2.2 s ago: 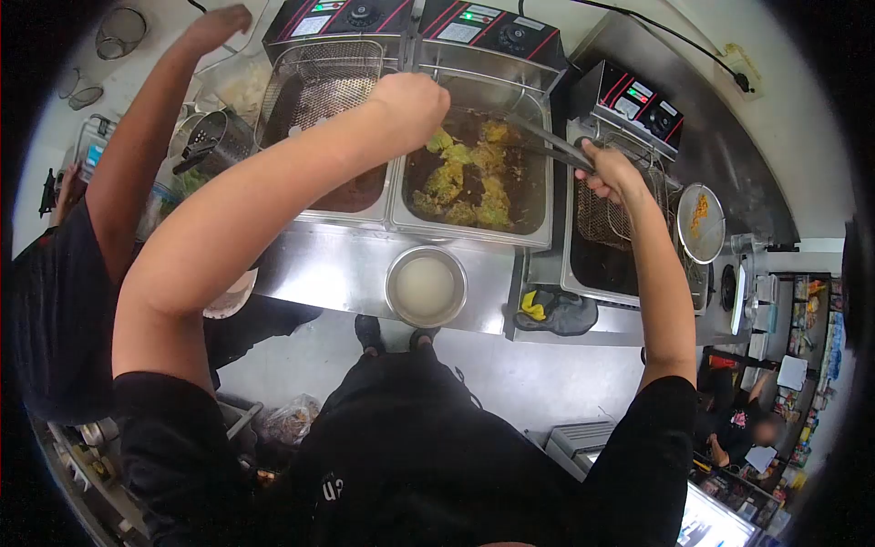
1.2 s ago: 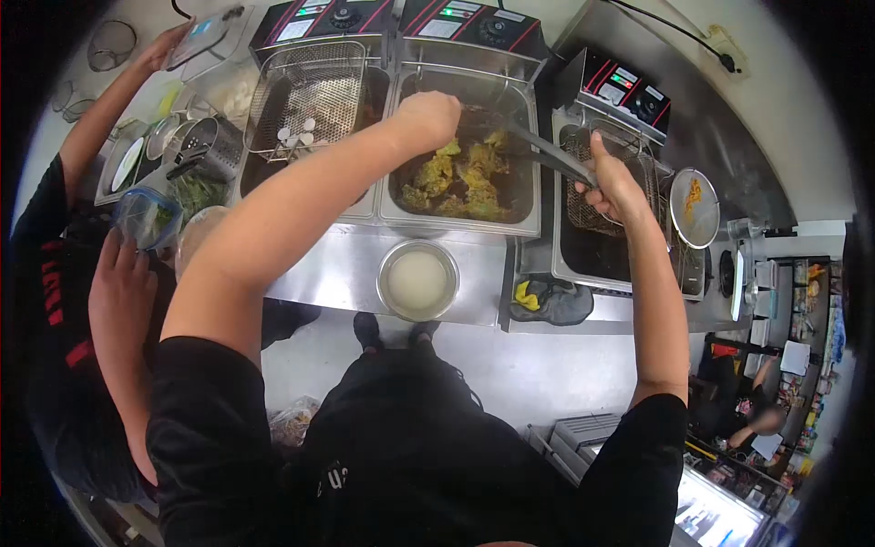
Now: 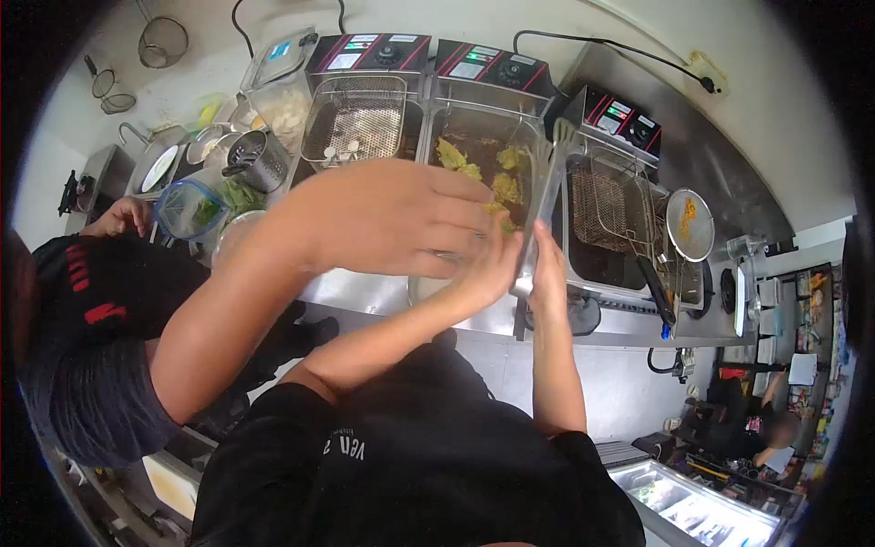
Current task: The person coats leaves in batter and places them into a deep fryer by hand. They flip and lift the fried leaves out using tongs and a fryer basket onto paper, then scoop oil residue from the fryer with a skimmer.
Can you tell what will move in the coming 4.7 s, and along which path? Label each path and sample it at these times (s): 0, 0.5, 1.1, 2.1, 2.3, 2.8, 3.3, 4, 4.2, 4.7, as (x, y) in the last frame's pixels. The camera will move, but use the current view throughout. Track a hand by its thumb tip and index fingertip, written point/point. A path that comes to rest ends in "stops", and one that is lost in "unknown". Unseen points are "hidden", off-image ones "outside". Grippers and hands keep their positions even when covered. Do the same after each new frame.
metal tongs: (545, 202) (558, 213) (388, 66) (382, 155) (382, 170) stops
metal tongs: hidden (507, 161) (527, 183) (514, 174) (515, 178) (500, 169) (511, 163) (648, 176) (675, 198) (624, 178)
batch of battered fried leaves: (484, 178) (484, 178) (484, 178) (480, 190) (482, 188) (481, 188) (486, 189) (502, 190) stops
left hand: (517, 235)/(506, 213) (515, 285)/(529, 270) (490, 246)/(484, 231) (277, 219)/(290, 211) (262, 225)/(280, 216) (326, 257)/(324, 246) (340, 292)/(337, 281) (494, 369)/(490, 333) (543, 361)/(536, 339) (512, 413)/(486, 404)
right hand: (539, 226)/(524, 227) (560, 234)/(534, 234) (545, 203)/(555, 217) (541, 193)/(541, 193) (539, 199)/(539, 198) (530, 195)/(531, 193) (532, 178)/(541, 180) (664, 218)/(672, 208) (694, 238)/(697, 219) (649, 197)/(649, 188)

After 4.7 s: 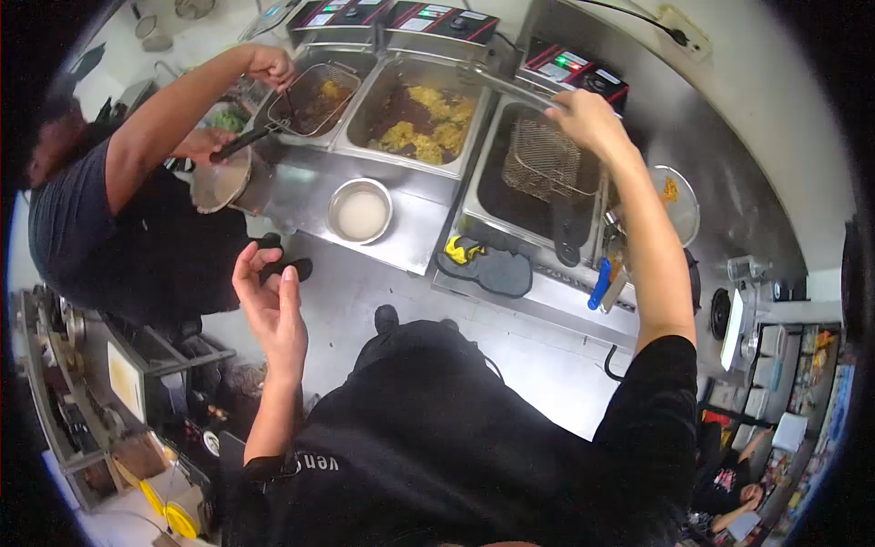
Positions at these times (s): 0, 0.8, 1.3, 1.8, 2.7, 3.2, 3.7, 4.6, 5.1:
metal tongs: (517, 92) (441, 129) (463, 124) (509, 95) (468, 114) (456, 123) (456, 114) (612, 150) (429, 114)
batch of battered fried leaves: (427, 126) (421, 125) (423, 123) (420, 122) (424, 126) (424, 126) (415, 118) (559, 151) (550, 156)
left hand: (288, 269)/(256, 241) (291, 258)/(279, 221) (322, 267)/(302, 236) (357, 269)/(335, 240) (343, 262)/(323, 231) (306, 276)/(286, 250) (321, 270)/(299, 242) (370, 267)/(351, 234) (322, 280)/(298, 251)
right hand: (550, 111)/(558, 108) (468, 119)/(482, 124) (488, 117)/(489, 119) (550, 91)/(545, 93) (501, 115)/(518, 126) (481, 111)/(486, 116) (488, 104)/(489, 106) (650, 159)/(657, 161) (454, 106)/(466, 113)

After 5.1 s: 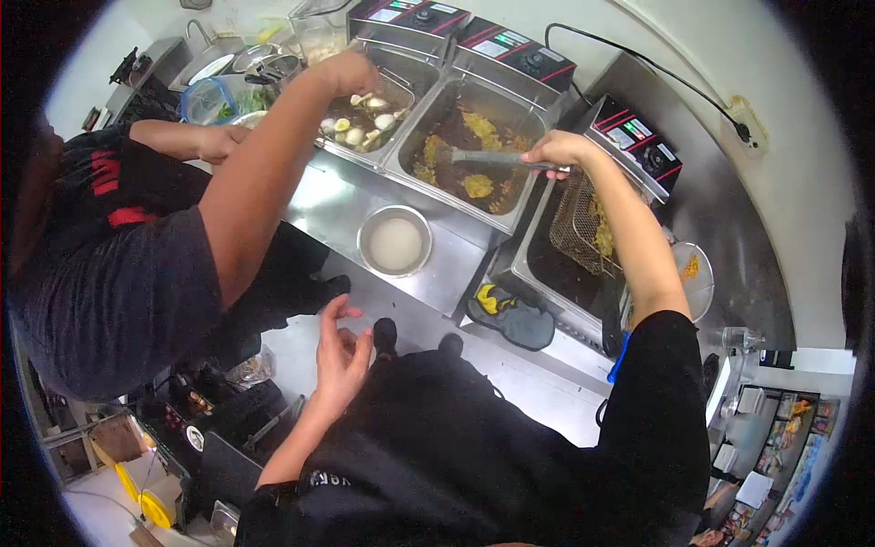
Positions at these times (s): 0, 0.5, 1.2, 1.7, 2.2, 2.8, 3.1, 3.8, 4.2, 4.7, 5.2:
metal tongs: (495, 159) (495, 159) (672, 254) (511, 180) (491, 167) (485, 154) (478, 153) (663, 190) (666, 205) (518, 190) (590, 170)
batch of battered fried leaves: (603, 230) (603, 230) (608, 219) (603, 226) (603, 226) (603, 226) (603, 226) (616, 214) (603, 220) stops
left hand: (367, 332)/(343, 296) (341, 327)/(320, 294) (420, 325)/(407, 287) (401, 332)/(384, 295) (382, 318)/(361, 282) (380, 318)/(360, 286) (378, 312)/(359, 281) (430, 322)/(417, 284) (432, 331)/(418, 293) (378, 343)/(359, 307) (406, 336)/(390, 297)
right hand: (524, 158)/(532, 166) (529, 158)/(526, 159) (700, 265)/(697, 261) (549, 178)/(549, 184) (528, 168)/(523, 162) (517, 145)/(512, 136) (507, 139)/(501, 137) (712, 207)/(703, 192) (699, 227)/(698, 213) (537, 203)/(538, 201) (630, 189)/(631, 181)

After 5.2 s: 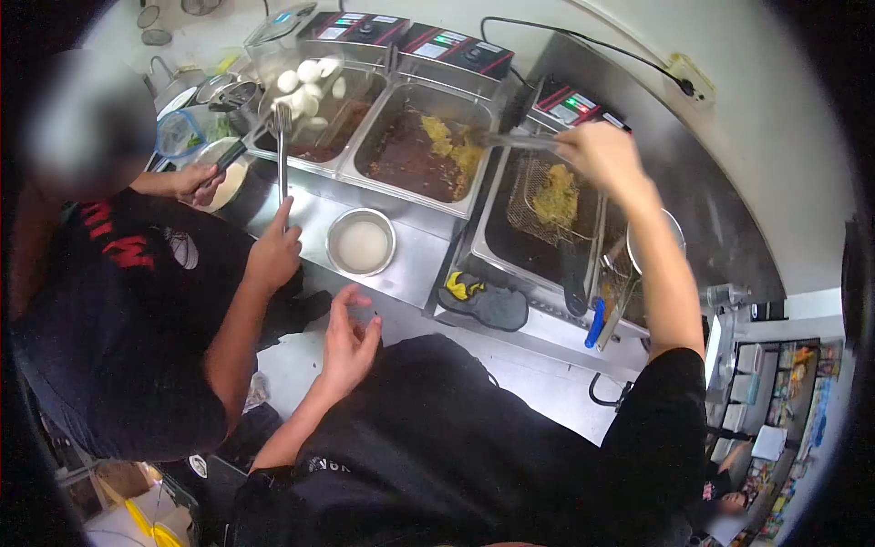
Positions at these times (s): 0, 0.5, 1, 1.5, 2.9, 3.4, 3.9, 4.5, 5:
metal tongs: (526, 142) (598, 153) (525, 145) (464, 143) (628, 203) (463, 146) (503, 134) (629, 231) (668, 235)
left hand: (374, 321)/(354, 286) (389, 326)/(368, 289) (357, 334)/(332, 302) (353, 328)/(332, 295) (392, 326)/(377, 287) (339, 314)/(316, 281) (365, 268)/(352, 225) (453, 296)/(451, 251) (444, 319)/(437, 273)
right hand: (567, 153)/(568, 146) (630, 167)/(635, 156) (470, 180)/(473, 178) (493, 161)/(497, 163) (657, 223)/(660, 213) (483, 166)/(484, 166) (536, 148)/(541, 150) (651, 256)/(654, 253) (683, 266)/(687, 263)

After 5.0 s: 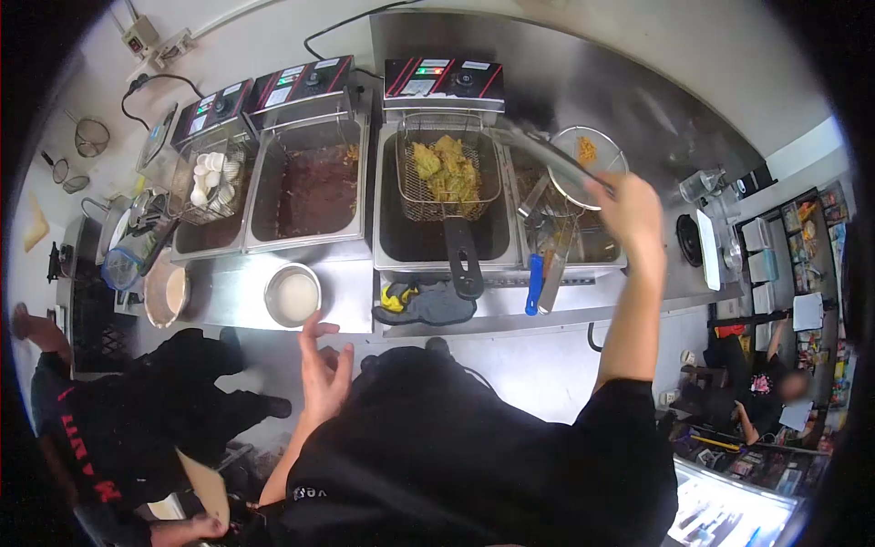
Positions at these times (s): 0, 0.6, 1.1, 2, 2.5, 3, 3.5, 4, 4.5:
metal tongs: (561, 157) (557, 215) hidden hidden hidden hidden hidden hidden hidden
wire fryer basket with black handle: (447, 168) (447, 168) (447, 168) (351, 265) (401, 544) outside outside outside outside
batch of battered fried leaves: (446, 170) (446, 170) (446, 170) (357, 274) (404, 546) outside outside outside outside
left hand: (345, 350)/(318, 312) (363, 381)/(327, 359) (345, 475)/(307, 468) (462, 521)/(447, 536) outside outside outside outside outside
right hand: (593, 184)/(601, 177) (567, 238)/(575, 222) (438, 247)/(436, 265) (556, 369)/(546, 355) outside outside outside stops

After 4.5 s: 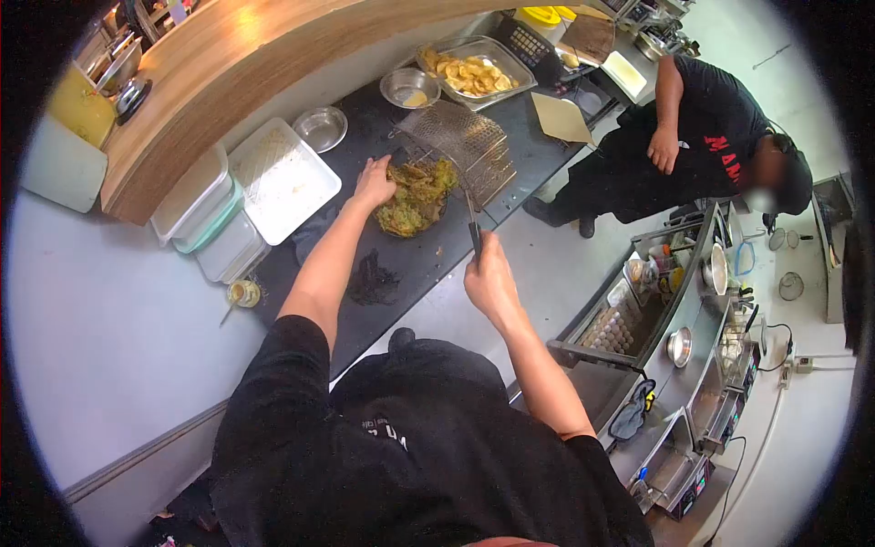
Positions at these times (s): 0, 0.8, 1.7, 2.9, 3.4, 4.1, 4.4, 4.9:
wire fryer basket with black handle: (458, 153) (440, 154) (442, 152) (450, 149) (495, 163) (482, 174) (508, 171) (543, 220)
left hand: (388, 182)/(386, 156) (430, 215)/(403, 188) (388, 201)/(375, 182) (407, 200)/(415, 183) (425, 197)/(429, 181) (370, 221)/(355, 209) (374, 215)/(369, 216) (371, 203)/(375, 212)
right hand: (479, 263)/(486, 234) (472, 274)/(476, 242) (470, 264)/(474, 229) (483, 257)/(490, 222) (518, 259)/(522, 231) (510, 271)/(514, 246) (531, 271)/(537, 250) (572, 316)/(576, 299)

